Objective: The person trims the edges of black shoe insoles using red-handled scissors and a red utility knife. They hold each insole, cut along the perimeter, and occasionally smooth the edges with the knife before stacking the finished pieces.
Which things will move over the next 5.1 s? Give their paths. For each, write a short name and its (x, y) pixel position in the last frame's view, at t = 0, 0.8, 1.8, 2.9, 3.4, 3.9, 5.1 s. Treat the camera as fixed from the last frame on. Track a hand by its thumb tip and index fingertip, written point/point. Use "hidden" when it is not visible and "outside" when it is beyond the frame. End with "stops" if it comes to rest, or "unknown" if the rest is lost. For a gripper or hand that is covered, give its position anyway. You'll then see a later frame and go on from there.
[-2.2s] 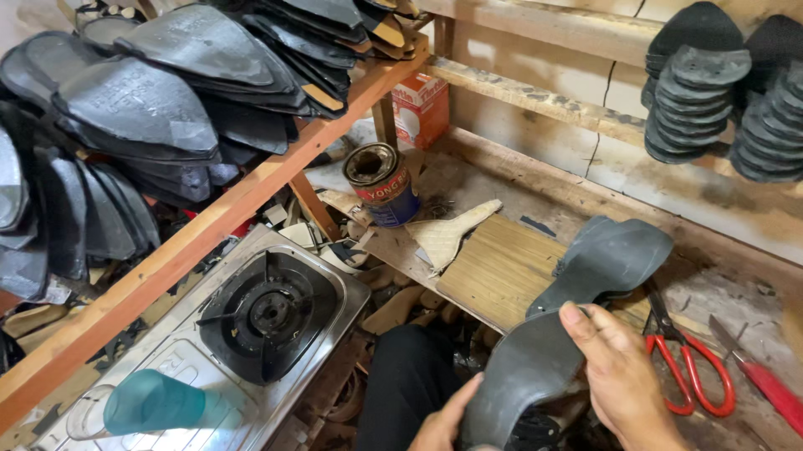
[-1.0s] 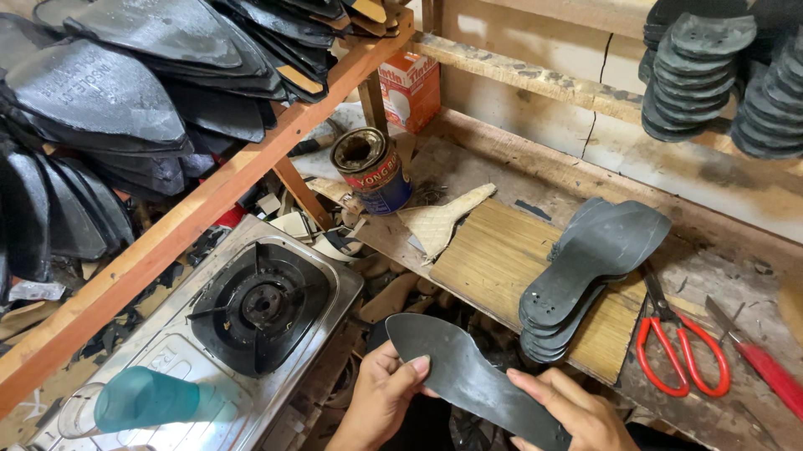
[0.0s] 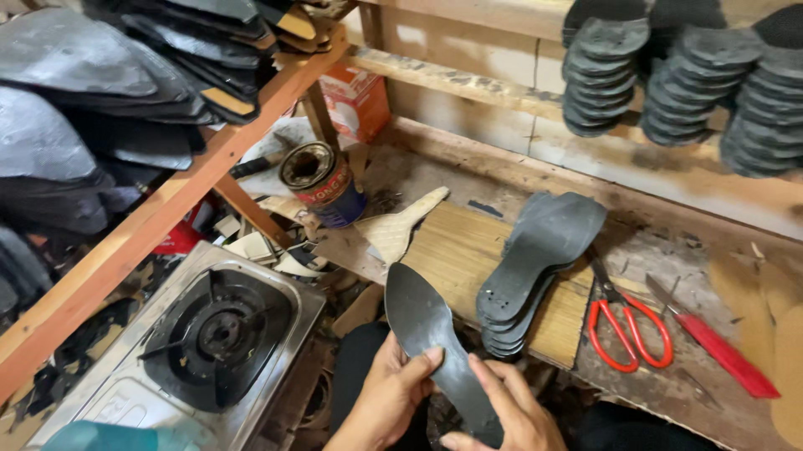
black shoe insole: (444, 355) (465, 232) (454, 246) stops
black shoe insole: (537, 254) (537, 254) (520, 340) (474, 377) (447, 402) (461, 402) (478, 424)
red-handled scissors: (612, 303) (612, 303) (612, 303) (612, 303) (611, 301) (627, 310) outside
left hand: (436, 348)/(432, 317) (464, 246)/(450, 217) (505, 404)/(499, 369) (433, 326)/(448, 322) (439, 349)/(443, 339) (451, 347)/(455, 337) (466, 379)/(472, 364)
right hand: (454, 435)/(474, 358) (513, 446)/(506, 404) (529, 392)/(535, 357) (511, 412)/(505, 387) (618, 345)/(636, 320) (638, 348)/(652, 319) outside

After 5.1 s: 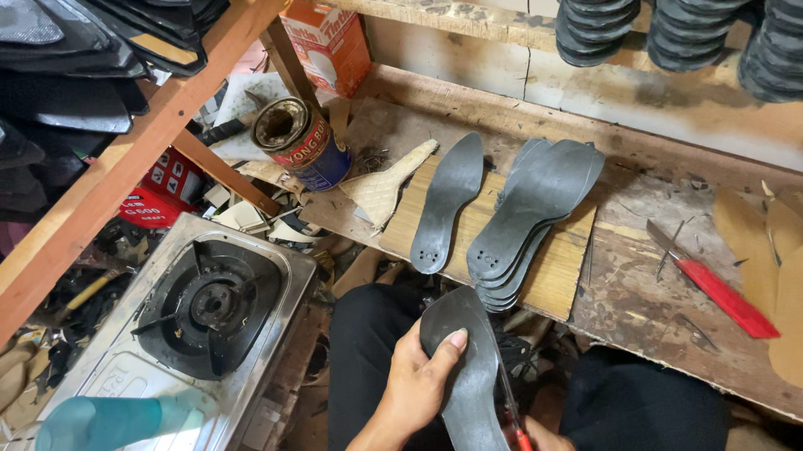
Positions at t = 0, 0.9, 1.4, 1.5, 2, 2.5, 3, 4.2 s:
black shoe insole: (468, 382) (464, 385) (460, 386) (460, 387) (461, 391) (447, 388) (453, 401) (455, 414)
left hand: (462, 335)/(468, 320) (458, 339)/(464, 326) (455, 341)/(459, 329) (454, 343)/(460, 329) (461, 350)/(466, 332) (436, 318)/(440, 330) (449, 333)/(452, 346) (455, 354)/(459, 365)
right hand: (499, 438)/(489, 414) (496, 438)/(489, 429) (493, 450)/(487, 448) outside/(486, 450) (499, 446)/(496, 444) (493, 450)/(492, 445) outside/(506, 444) outside/(496, 446)

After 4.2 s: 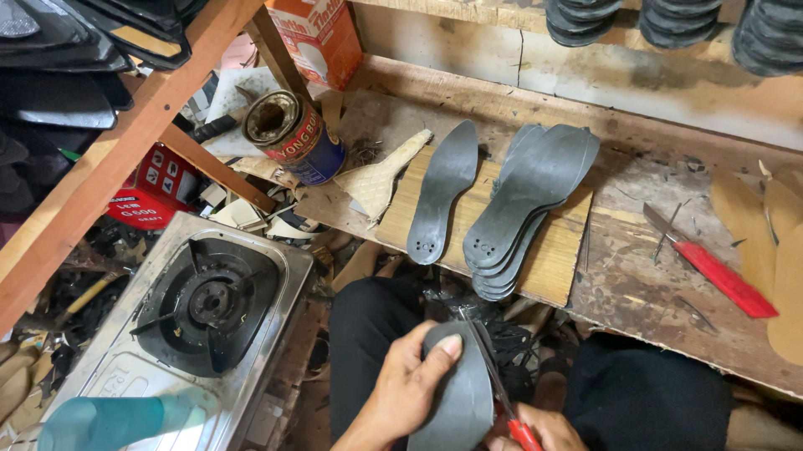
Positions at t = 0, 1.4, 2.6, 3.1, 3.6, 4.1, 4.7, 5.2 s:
black shoe insole: (457, 403) (451, 410) (436, 408) (456, 403) (409, 315) (391, 308) stops
red-handled scissors: (504, 403) (507, 399) (523, 395) (548, 343) (524, 352) (511, 381) (517, 387) (519, 395)
left hand: (455, 343)/(459, 355) (466, 359)/(468, 367) (475, 361)/(481, 368) (467, 344)/(491, 342) (473, 339)/(472, 329) (454, 321)/(455, 317) (455, 324)/(455, 322) (452, 328)/(451, 325)
right hand: (503, 441)/(500, 434) (501, 435)/(492, 417) (523, 437)/(529, 432) (521, 384)/(526, 389) (507, 384)/(511, 395) (495, 419)/(502, 406) (505, 429)/(506, 420) (513, 436)/(517, 426)

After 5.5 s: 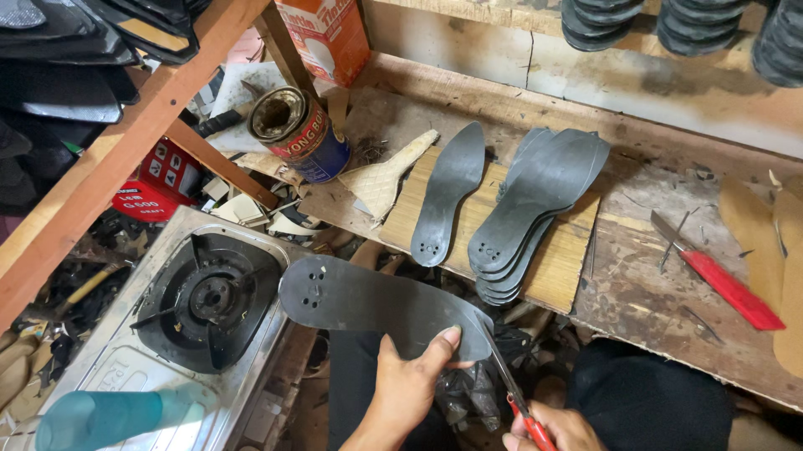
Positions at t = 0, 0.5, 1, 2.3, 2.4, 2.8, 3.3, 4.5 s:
black shoe insole: (389, 306) (390, 308) (396, 318) (409, 327) (408, 326) (406, 325) (418, 336) (465, 382)
red-handled scissors: (517, 398) (519, 405) (518, 405) (512, 403) (512, 405) (516, 410) (512, 410) (545, 394)
left hand: (450, 331)/(437, 327) (452, 336)/(449, 330) (457, 347)/(445, 345) (459, 358)/(451, 341) (457, 359)/(447, 339) (452, 363)/(439, 336) (460, 383)/(451, 347) (431, 365)/(433, 291)
right hand: (511, 442)/(521, 434) (514, 447)/(529, 441) (516, 447)/(531, 442) (504, 437)/(516, 433) (503, 440)/(517, 435) (520, 444)/(528, 439) (510, 445)/(533, 442) (519, 418)/(528, 412)

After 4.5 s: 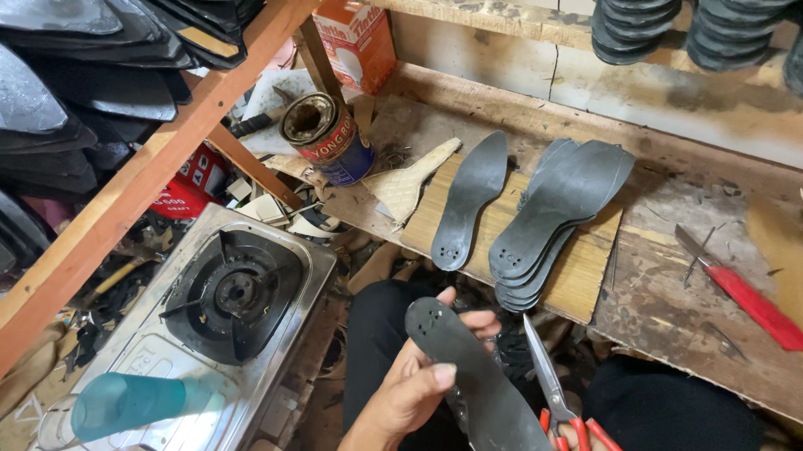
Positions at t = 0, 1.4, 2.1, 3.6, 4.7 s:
black shoe insole: (481, 386) (470, 370) (444, 332) (463, 188) (463, 188)
black shoe insole: (557, 207) (557, 207) (557, 207) (557, 207) (453, 344)
red-handled scissors: (558, 407) (539, 401) (625, 307) (671, 273) (548, 349)
left hand: (447, 367)/(450, 296) (481, 403)/(466, 335) (457, 344)/(446, 314) (524, 256)/(511, 220) (450, 305)/(448, 282)
right hand: (531, 430)/(540, 425) (553, 429)/(565, 397) (605, 326)/(617, 325) (632, 285)/(636, 290) (527, 378)/(532, 369)

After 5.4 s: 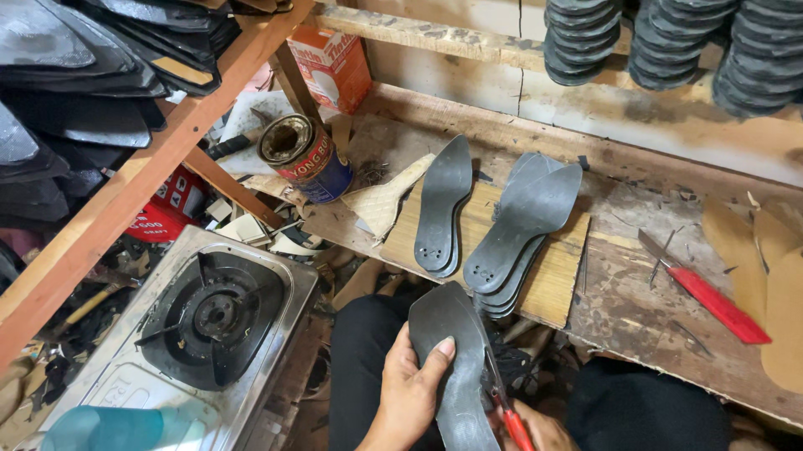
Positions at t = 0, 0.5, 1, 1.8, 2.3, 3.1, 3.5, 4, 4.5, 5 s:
black shoe insole: (459, 373) (459, 374) (453, 374) (450, 384) (454, 392) (455, 405) (452, 407) (449, 414) (454, 420) (452, 424)
red-handled scissors: (501, 395) (508, 400) (510, 403) (503, 414) (503, 410) (509, 415) (507, 414) (508, 418) (502, 410) (503, 410)
left hand: (450, 343)/(446, 322) (452, 345)/(449, 319) (446, 338)/(444, 317) (438, 327)/(440, 327) (446, 338)/(450, 338) (453, 352)/(455, 354) (453, 354)/(459, 350) (455, 362)/(461, 358) (465, 375)/(471, 373) (465, 382)/(472, 377)
right hand: (504, 427)/(490, 400) (515, 442)/(509, 426) (509, 448)/(511, 440) outside/(507, 450) (494, 449)/(503, 444) outside/(508, 449) outside/(501, 440) outside outside/(493, 448) (497, 450)/(487, 438)

